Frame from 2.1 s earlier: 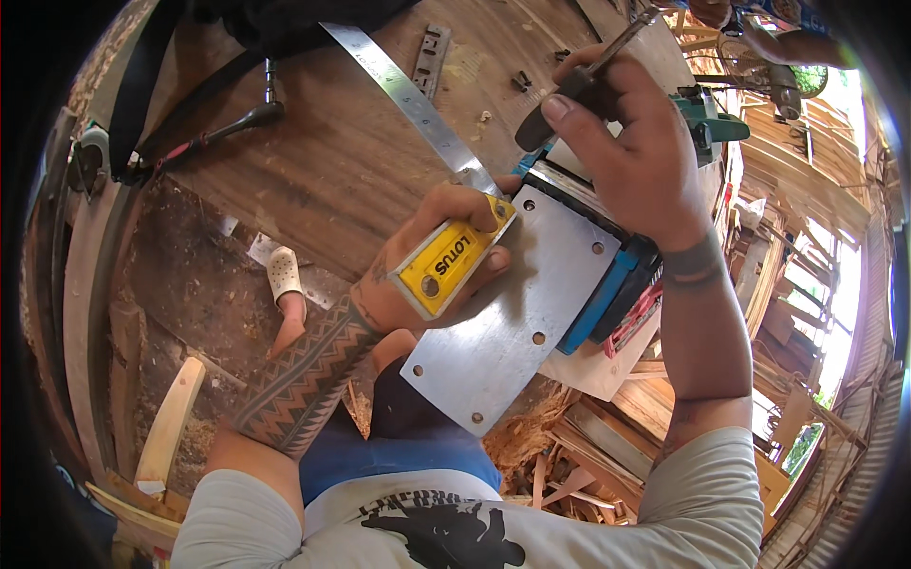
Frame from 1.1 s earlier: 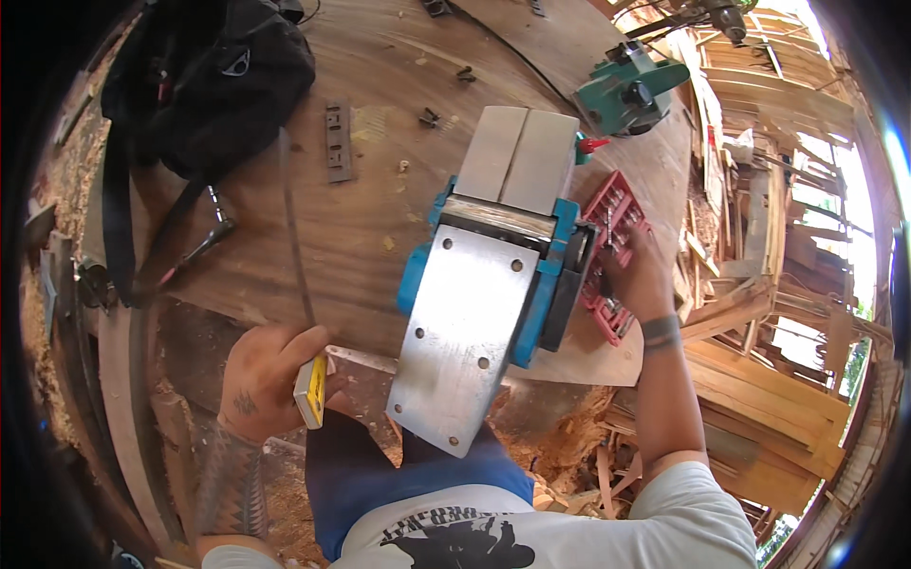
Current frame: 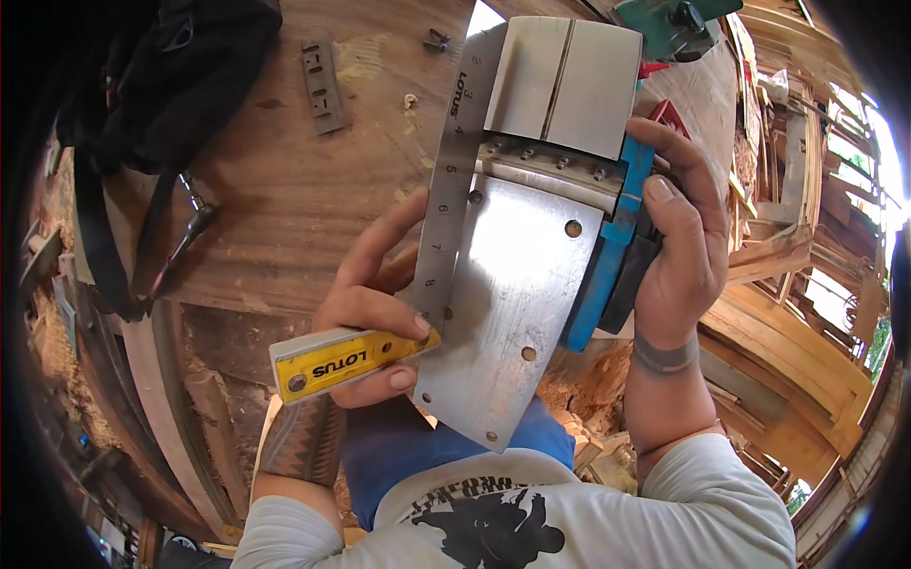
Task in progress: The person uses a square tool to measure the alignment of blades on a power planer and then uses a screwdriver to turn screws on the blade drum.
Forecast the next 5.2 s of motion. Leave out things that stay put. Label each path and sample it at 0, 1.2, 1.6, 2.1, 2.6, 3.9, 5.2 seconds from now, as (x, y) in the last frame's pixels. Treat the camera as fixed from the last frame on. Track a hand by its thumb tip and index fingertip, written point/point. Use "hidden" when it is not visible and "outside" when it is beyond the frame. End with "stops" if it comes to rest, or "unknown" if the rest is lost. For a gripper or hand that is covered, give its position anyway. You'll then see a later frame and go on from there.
left hand: (414, 377)/(426, 334) (410, 396)/(427, 358) (407, 396)/(426, 359) (403, 395)/(423, 356) (408, 397)/(425, 354) (408, 395)/(424, 360) (415, 398)/(427, 362)
right hand: (658, 195)/(638, 130) (657, 215)/(640, 126) (656, 220)/(637, 127) (658, 211)/(643, 127) (657, 218)/(642, 128) (657, 205)/(643, 127) (659, 190)/(643, 126)

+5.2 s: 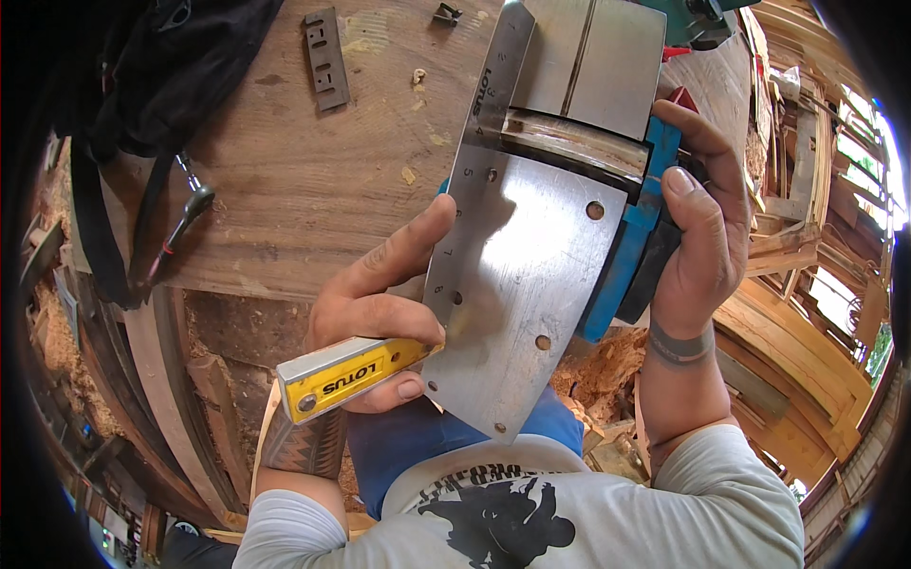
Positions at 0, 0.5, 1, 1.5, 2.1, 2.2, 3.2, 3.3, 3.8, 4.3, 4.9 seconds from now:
right hand: (682, 177)/(666, 110) (682, 174)/(663, 109) (684, 170)/(667, 108) (683, 168)/(667, 108) (687, 185)/(662, 105) (687, 197)/(667, 106) stops

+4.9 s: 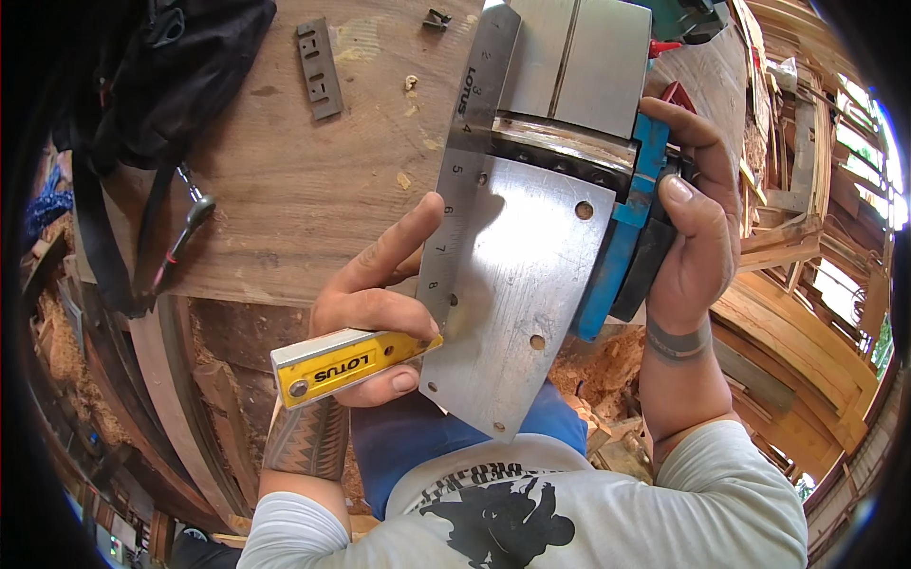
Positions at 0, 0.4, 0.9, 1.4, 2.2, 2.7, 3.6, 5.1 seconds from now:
try square with yellow handle: (434, 280) (452, 297) (511, 322) (513, 322) stops
left hand: (417, 376)/(434, 338) (438, 424)/(450, 371) (489, 438)/(501, 400) (493, 441)/(502, 392) (503, 446)/(514, 402) (501, 439)/(513, 397) (504, 454)/(514, 394) (505, 450)/(513, 388)
right hand: (681, 183)/(652, 103) (675, 178)/(647, 106) (664, 199)/(645, 114) (660, 199)/(643, 118) (663, 196)/(646, 113) (660, 195)/(645, 113) (658, 189)/(648, 112) (659, 169)/(648, 111)

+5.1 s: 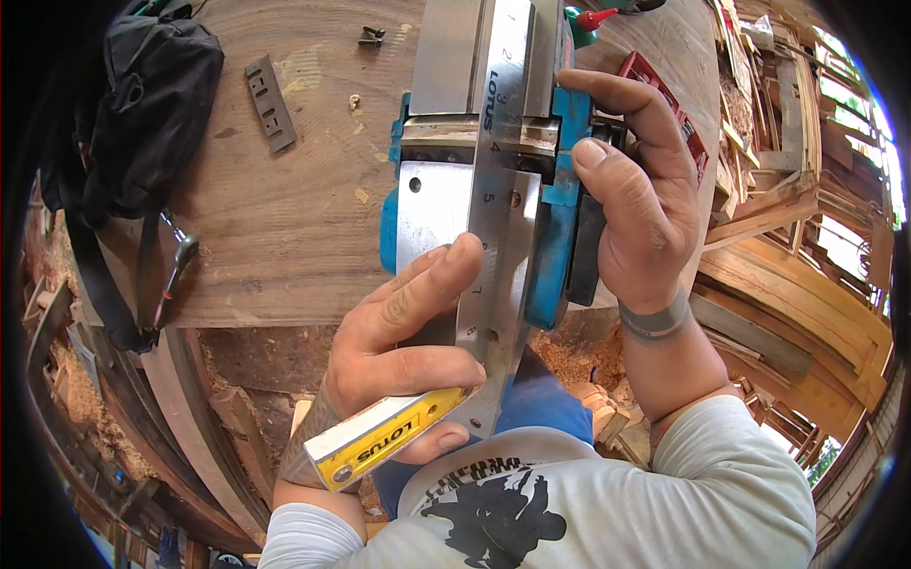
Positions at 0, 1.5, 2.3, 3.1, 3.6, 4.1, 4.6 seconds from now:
try square with yellow handle: (474, 319) (474, 317) (484, 301) (392, 277) (394, 286) stops
left hand: (471, 445)/(475, 384) (467, 445)/(474, 385) (469, 422)/(471, 380) (382, 368)/(394, 333) (380, 378)/(395, 341) (382, 382)/(398, 348) (391, 380)/(401, 345)
right hand: (592, 143)/(575, 84) (592, 143)/(574, 87) (599, 147)/(577, 86) (605, 162)/(579, 75) (600, 147)/(580, 84) (605, 156)/(580, 79) (607, 175)/(580, 79)

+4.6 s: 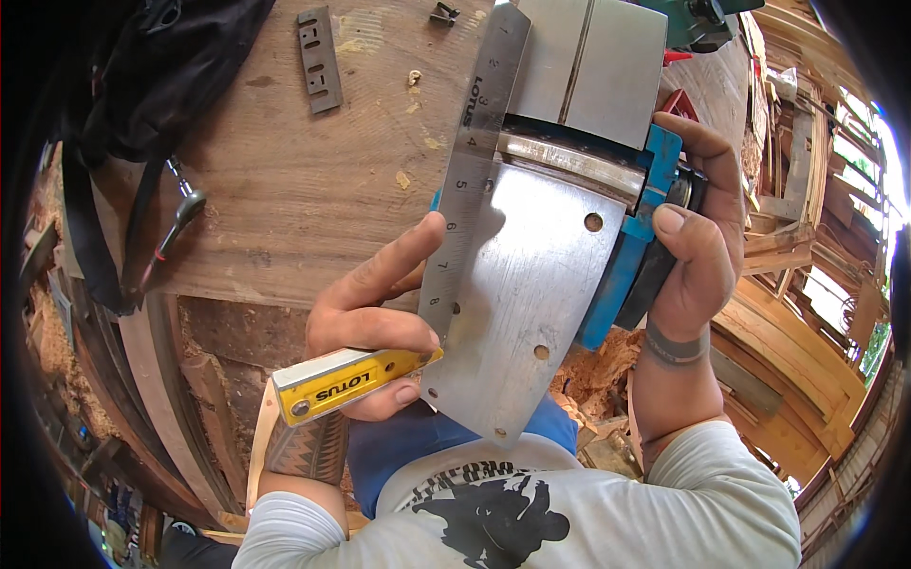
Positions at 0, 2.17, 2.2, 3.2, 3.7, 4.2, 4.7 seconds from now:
right hand: (676, 218)/(664, 118) (677, 210)/(663, 120) (677, 209)/(663, 120) (680, 188)/(665, 119) (681, 185)/(665, 118) (677, 181)/(663, 117) (693, 174)/(662, 115)

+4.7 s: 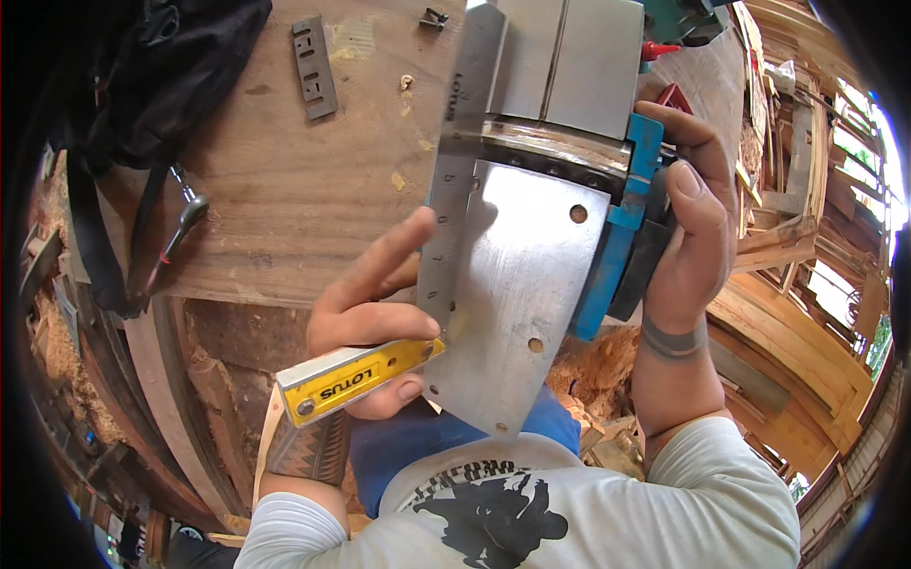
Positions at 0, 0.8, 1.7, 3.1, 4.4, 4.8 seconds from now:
try square with yellow handle: (434, 284) (401, 156) (380, 149) (369, 177) (436, 289) (437, 288)
black-handled screwdriver: hidden hidden (430, 56) (785, 20) hidden hidden
blue power planer: (544, 201) (539, 216) (506, 253) (519, 241) (546, 212) (545, 210)
left hand: (423, 376)/(433, 339) (456, 253)/(419, 203) (460, 222)/(414, 182) (435, 254)/(395, 203) (421, 422)/(434, 352) (418, 426)/(429, 352)
right hand: (683, 161)/(651, 105) (667, 187)/(685, 164) (421, 102)/(425, 66) outside (674, 198)/(652, 107) (671, 195)/(649, 108)

